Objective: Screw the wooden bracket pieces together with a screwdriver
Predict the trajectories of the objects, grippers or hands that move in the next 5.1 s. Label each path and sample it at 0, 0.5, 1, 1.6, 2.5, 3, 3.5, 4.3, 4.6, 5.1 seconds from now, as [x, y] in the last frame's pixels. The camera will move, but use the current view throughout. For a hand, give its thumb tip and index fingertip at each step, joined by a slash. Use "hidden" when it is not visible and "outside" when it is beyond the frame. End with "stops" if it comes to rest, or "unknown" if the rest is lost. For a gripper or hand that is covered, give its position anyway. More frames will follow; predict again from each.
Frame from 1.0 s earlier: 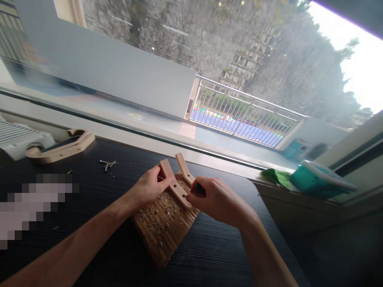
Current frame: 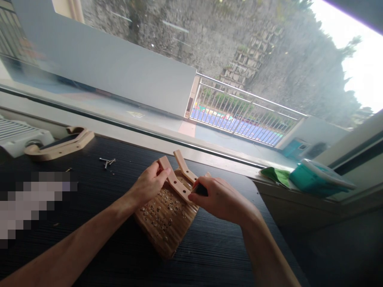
black-handled screwdriver: [201, 190] [201, 189] [200, 190] [202, 189] [199, 170] [195, 174] [195, 174] [194, 175] [194, 171] [194, 179]
left hand: [171, 167]/[170, 170] [172, 169]/[172, 168] [172, 169]/[173, 168] [169, 169]/[170, 164] [184, 192]/[185, 194] [182, 192]/[182, 195] stops
right hand: [192, 195]/[195, 195] [191, 194]/[195, 195] [191, 194]/[196, 197] [191, 194]/[195, 195] [196, 157]/[199, 162] [190, 161]/[194, 167] [191, 164]/[194, 168] [191, 165]/[194, 170] [185, 172]/[191, 175] [198, 179]/[195, 183]

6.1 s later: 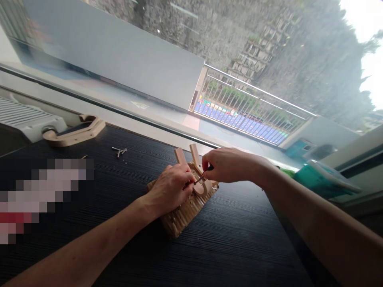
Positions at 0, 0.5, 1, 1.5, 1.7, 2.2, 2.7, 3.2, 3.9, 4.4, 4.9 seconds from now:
right hand: [210, 174]/[209, 175] [209, 171]/[210, 176] [207, 170]/[206, 173] [208, 171]/[206, 170] [210, 171]/[205, 173] [209, 172]/[209, 172] [204, 168]/[208, 171] [208, 169]/[208, 174] [207, 169]/[207, 174] [210, 171]/[206, 168] [206, 170]/[208, 174]

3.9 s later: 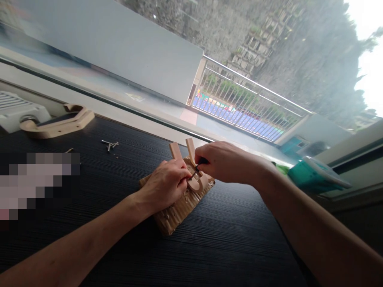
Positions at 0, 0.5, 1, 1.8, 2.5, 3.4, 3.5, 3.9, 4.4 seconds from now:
right hand: [204, 165]/[203, 169] [207, 167]/[202, 163] [202, 166]/[204, 169] [203, 163]/[209, 168] [200, 162]/[207, 169] [203, 165]/[203, 162] [205, 164]/[202, 163] [198, 159]/[207, 168] [204, 159]/[205, 165]

